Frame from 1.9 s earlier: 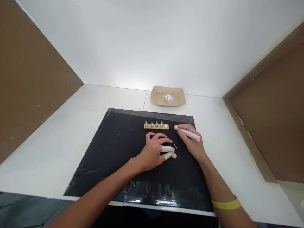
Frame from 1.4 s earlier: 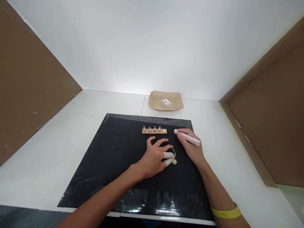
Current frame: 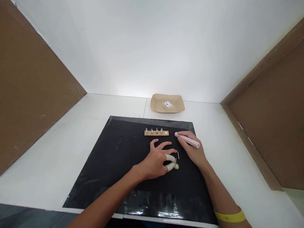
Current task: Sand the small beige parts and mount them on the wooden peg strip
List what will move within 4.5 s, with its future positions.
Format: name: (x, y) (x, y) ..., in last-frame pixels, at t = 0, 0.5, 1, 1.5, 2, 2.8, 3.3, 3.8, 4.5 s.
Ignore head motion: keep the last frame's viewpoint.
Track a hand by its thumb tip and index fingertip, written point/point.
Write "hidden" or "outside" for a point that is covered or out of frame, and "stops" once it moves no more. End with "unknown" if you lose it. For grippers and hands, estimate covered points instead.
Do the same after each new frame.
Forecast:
pink sanding block: (187, 140) (189, 140) (189, 140) (195, 156) (222, 205) (187, 224) outside outside outside
small nail tip on metal peg: (176, 160) (168, 156) (167, 158) (165, 161) (171, 173) (171, 164) (173, 166) (171, 168) (173, 168)
left hand: (172, 163)/(173, 167) (164, 158)/(167, 158) (164, 159)/(166, 159) (165, 160)/(166, 157) (171, 174)/(175, 174) (167, 165)/(173, 164) (169, 168)/(175, 169) (172, 173)/(175, 173) (171, 170)/(175, 170)
right hand: (179, 137)/(177, 134) (179, 137)/(178, 135) (179, 138)/(179, 134) (179, 152)/(178, 150) (184, 191)/(185, 189) (177, 186)/(180, 191) (195, 181)/(193, 178) (175, 193)/(180, 193) (194, 170)/(194, 166)

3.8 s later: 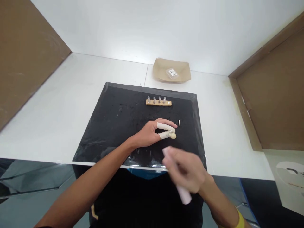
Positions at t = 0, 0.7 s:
right hand: (180, 147)/(182, 149) (198, 131)/(196, 130)

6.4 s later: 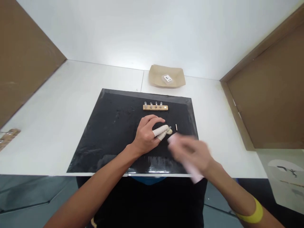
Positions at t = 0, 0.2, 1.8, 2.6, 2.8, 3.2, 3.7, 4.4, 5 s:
pink sanding block: (185, 158) (197, 151) (187, 163) (182, 169) (183, 169) (180, 169) (179, 170) (179, 170) (157, 143)
small nail tip on metal peg: (170, 129) (171, 129) (174, 135) (169, 105) (169, 105) (169, 105) (165, 104) stops
left hand: (165, 129)/(166, 126) (166, 130)/(168, 128) (170, 136)/(173, 135) (164, 108)/(164, 96) (166, 108)/(160, 90) (166, 106)/(156, 98) (164, 108)/(152, 92) (146, 115)/(139, 102) (149, 118)/(138, 96)
right hand: (187, 136)/(188, 131) (194, 133)/(193, 131) (201, 131)/(199, 133) (174, 159)/(170, 153) (174, 160)/(171, 155) (172, 160)/(168, 155) (171, 160)/(167, 156) (170, 162)/(165, 156) (162, 137)/(153, 137)

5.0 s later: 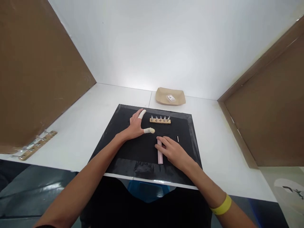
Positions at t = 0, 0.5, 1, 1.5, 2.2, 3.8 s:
wooden peg strip: (160, 120) (160, 120) (161, 121) (160, 121) (160, 120) outside
left hand: (154, 129)/(146, 110) (142, 116)/(138, 107) (141, 116)/(137, 108) (141, 115)/(138, 108) (142, 115)/(138, 108) (139, 113)/(136, 107)
right hand: (165, 146)/(157, 146) (174, 125)/(173, 121) (168, 122)/(167, 118) (166, 121)/(167, 118) (167, 122)/(167, 118) outside

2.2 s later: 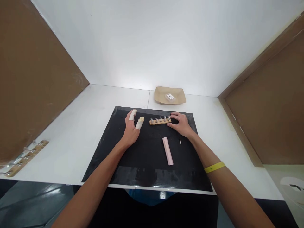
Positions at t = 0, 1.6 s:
wooden peg strip: (161, 121) outside
right hand: (168, 123)/(168, 118) outside

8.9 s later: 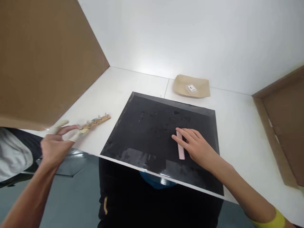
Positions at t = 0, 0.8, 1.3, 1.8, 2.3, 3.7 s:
wooden peg strip with green mark: (94, 123) (110, 126) (138, 116) (170, 117) (171, 118) (172, 113)
left hand: (84, 132)/(78, 138) (84, 153)/(75, 138) (105, 147)/(96, 131) (147, 148)/(144, 126) (152, 135)/(151, 120) (163, 115)/(162, 115)
right hand: (192, 142)/(174, 137) (123, 125)/(122, 121) (152, 118)/(152, 116) (182, 121)/(182, 117) (200, 139)/(199, 129) (184, 148)/(176, 145)

